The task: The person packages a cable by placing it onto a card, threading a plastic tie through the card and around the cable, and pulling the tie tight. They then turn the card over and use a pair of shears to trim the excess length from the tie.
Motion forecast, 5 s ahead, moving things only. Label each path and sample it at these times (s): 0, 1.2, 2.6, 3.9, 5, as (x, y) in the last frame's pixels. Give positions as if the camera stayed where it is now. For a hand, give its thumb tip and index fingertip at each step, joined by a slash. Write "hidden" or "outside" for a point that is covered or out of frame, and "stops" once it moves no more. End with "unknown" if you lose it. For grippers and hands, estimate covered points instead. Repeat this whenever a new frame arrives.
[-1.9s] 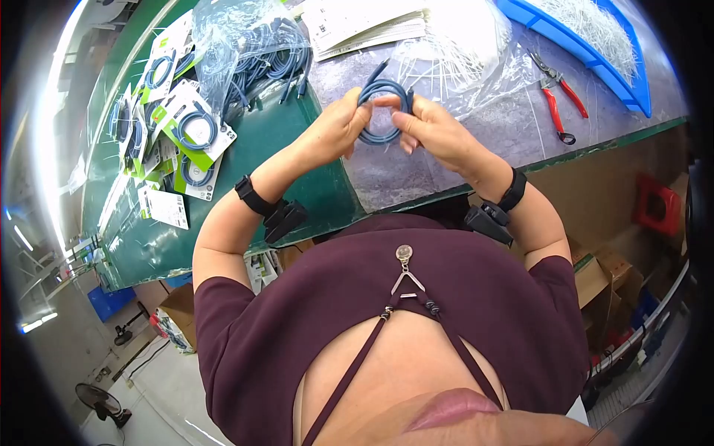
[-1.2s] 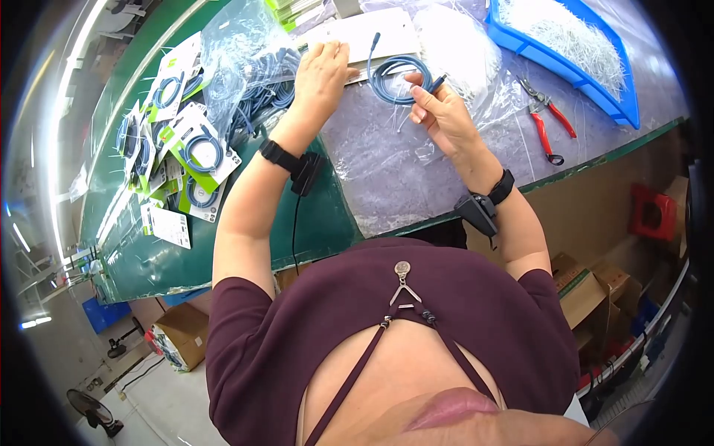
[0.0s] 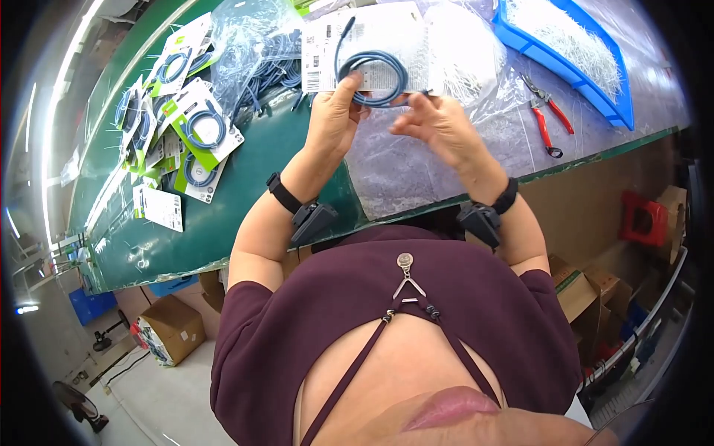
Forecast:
coiled blue cable: (371, 78) (395, 78) (377, 100) (401, 67) (381, 92)
green and white packaging card: (366, 58) (383, 84) (375, 111) (394, 74) (374, 85)
left hand: (357, 72)/(361, 75) (387, 112)/(392, 94) (391, 98)/(388, 103) (369, 82)/(377, 81) (373, 102)/(387, 97)
right hand: (414, 95)/(405, 100) (409, 110)/(402, 91) (429, 96)/(395, 105) (411, 50)/(401, 41) (395, 106)/(372, 65)

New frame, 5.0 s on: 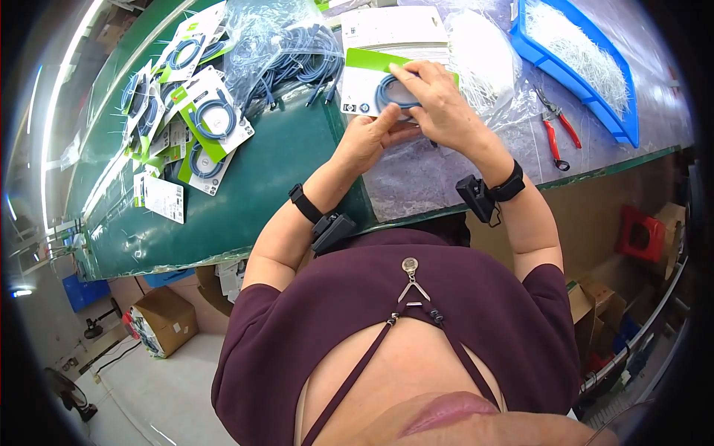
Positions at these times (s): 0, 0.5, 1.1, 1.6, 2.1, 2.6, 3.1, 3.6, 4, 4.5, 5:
coiled blue cable: (402, 95) (396, 96) (387, 95) (394, 93) (386, 89) (385, 91) (380, 96) (350, 89) (343, 88) (360, 64) (373, 52)
green and white packaging card: (397, 87) (390, 88) (383, 92) (389, 93) (387, 93) (390, 94) (388, 100) (362, 92) (357, 91) (380, 67) (386, 48)
white plastic zip tie: hidden hidden hidden hidden hidden hidden hidden hidden (440, 105) (445, 120) (437, 114)
left hand: (393, 104)/(407, 100) (377, 97)/(394, 91) (374, 98)/(382, 87) (392, 109)/(397, 94) (387, 108)/(387, 92) (385, 111)/(386, 96) (380, 109)/(383, 95) (348, 100)/(345, 86) (339, 99)/(339, 86) (349, 72)/(356, 64) (355, 58)/(371, 60)
right hand: (414, 109)/(395, 67) (405, 113)/(398, 66) (415, 113)/(407, 67) (424, 114)/(412, 102) (420, 118)/(406, 99) (418, 114)/(406, 102) (411, 122)/(401, 111) (458, 101)/(460, 95) (450, 102)/(451, 100) (456, 110)/(454, 81) (443, 111)/(443, 91)

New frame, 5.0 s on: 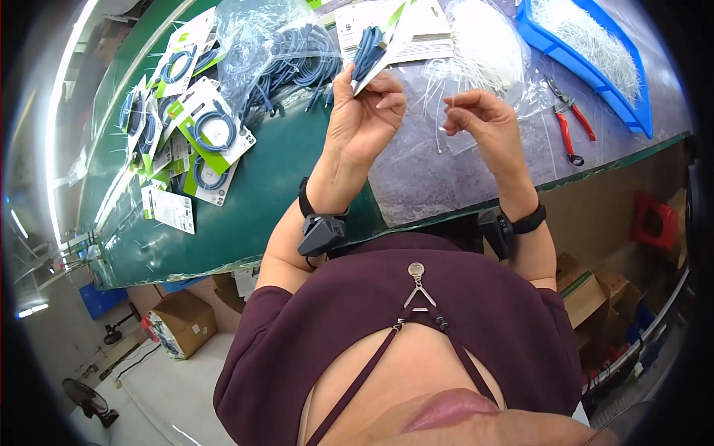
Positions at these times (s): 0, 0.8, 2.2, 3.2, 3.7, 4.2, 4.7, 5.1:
coiled blue cable: (367, 52) hidden (370, 49) (405, 64) (408, 63) (421, 67) hidden hidden
green and white packaging card: (382, 47) (346, 35) (402, 45) (410, 60) (410, 63) (418, 64) (468, 111) (478, 103)
white plastic zip tie: (442, 115) (391, 76) (348, 88) (420, 89) (412, 101) hidden hidden hidden
left hand: (348, 61)/(366, 62) (346, 59)/(354, 65) (349, 62)/(383, 56) (403, 87)/(396, 63) (397, 90)/(398, 78) (418, 96)/(410, 81) (437, 120)/(448, 92) (441, 105)/(453, 80)
right hand: (448, 112)/(447, 89) (434, 83)/(432, 74) (416, 95)/(408, 84) (436, 100)/(431, 81) (428, 113)/(419, 103) (434, 117)/(429, 114) (425, 122)/(430, 96) (462, 101)/(425, 76)

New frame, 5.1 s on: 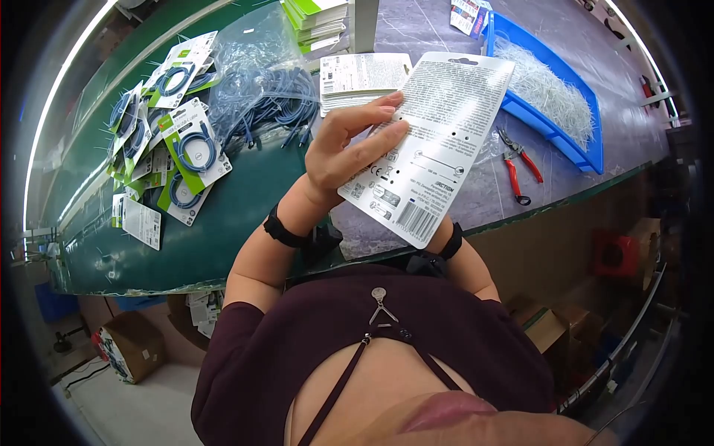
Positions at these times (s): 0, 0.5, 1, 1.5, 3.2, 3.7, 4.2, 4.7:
green and white packaging card: (428, 147) (432, 157) (429, 165) (435, 174) (433, 182) (402, 150) (431, 195) (431, 199)
left hand: (399, 148)/(409, 127) (404, 156)/(410, 136) (400, 168)/(395, 144) (400, 168)/(396, 144) (404, 178)/(418, 162) (394, 175)/(394, 141) (406, 197)/(413, 171) (406, 199)/(413, 174)
right hand: (417, 147)/(389, 125) (409, 141)/(382, 126) (405, 166)/(377, 154) (400, 170)/(372, 162) (399, 208)/(379, 210) (393, 170)/(374, 141) (427, 168)/(387, 148) (416, 169)/(386, 148)

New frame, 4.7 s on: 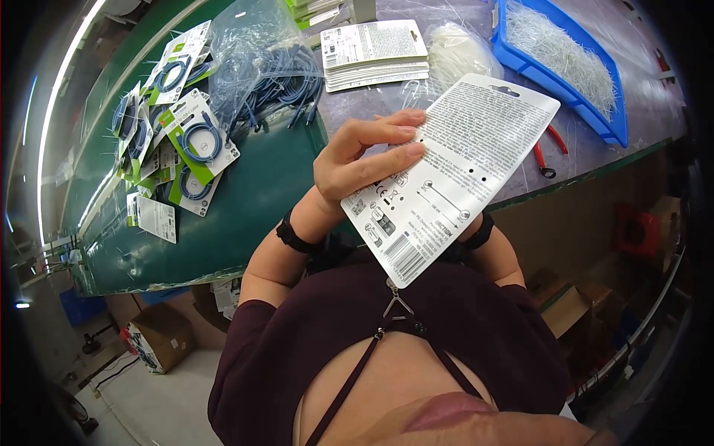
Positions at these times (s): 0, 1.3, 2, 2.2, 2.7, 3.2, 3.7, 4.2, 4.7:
coiled blue cable: hidden (401, 79) (397, 79) (397, 80) (397, 81) (400, 85) (401, 89) (402, 93) (406, 98)
green and white packaging card: (448, 175) (396, 74) (385, 74) (384, 76) (383, 76) (386, 78) (388, 83) (404, 88) (409, 95)
white plastic zip tie: hidden (438, 118) (406, 97) (403, 98) (399, 99) (397, 98) (393, 102) (402, 125) (399, 127)
left hand: (419, 178)/(425, 149) (393, 104)/(382, 78) (389, 102)/(370, 78) (389, 102)/(370, 79) (391, 103)/(374, 86) (390, 106)/(375, 93) (393, 111)/(378, 98) (385, 108)/(383, 86) (391, 112)/(385, 89)
right hand: (431, 142)/(398, 120) (423, 133)/(432, 115) (424, 112)/(421, 100) (423, 113)/(418, 100) (419, 114)/(412, 99) (414, 112)/(411, 101) (410, 113)/(406, 101) (437, 108)/(446, 81) (412, 111)/(419, 88)

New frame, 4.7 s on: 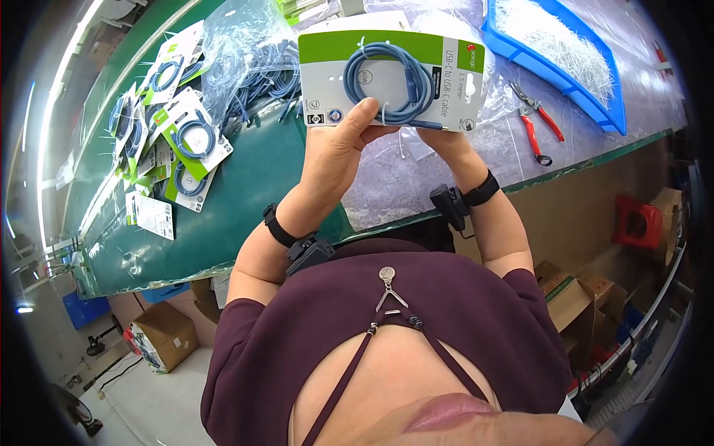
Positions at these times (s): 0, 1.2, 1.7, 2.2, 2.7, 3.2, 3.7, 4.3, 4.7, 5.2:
coiled blue cable: (387, 84) (351, 76) (364, 88) (368, 89) (359, 73) (368, 99) (370, 118) (387, 77) (412, 80) (403, 93)
green and white packaging card: (390, 80) (363, 81) (381, 91) (385, 95) (374, 73) (381, 96) (385, 112) (374, 67) (387, 66) (375, 82)
white plastic zip tie: (384, 114) (365, 107) (373, 119) (373, 121) (366, 99) (383, 121) (393, 135) (397, 55) (416, 58) hidden
left hand: (371, 98)/(367, 76) (359, 104)/(354, 80) (365, 118)/(363, 95) (358, 116)/(365, 97) (355, 101)/(359, 83) (337, 100)/(342, 82) (353, 99)/(360, 85) (352, 60)/(365, 57) (358, 74)/(367, 64) (372, 97)/(374, 87)
right hand: (399, 99)/(404, 76) (447, 82)/(442, 63) (390, 113)/(392, 89) (389, 113)/(392, 91) (384, 102)/(390, 79) (424, 94)/(405, 101) (429, 100)/(412, 112) (438, 64)/(437, 60) (398, 108)/(404, 86) (399, 121)/(410, 70)

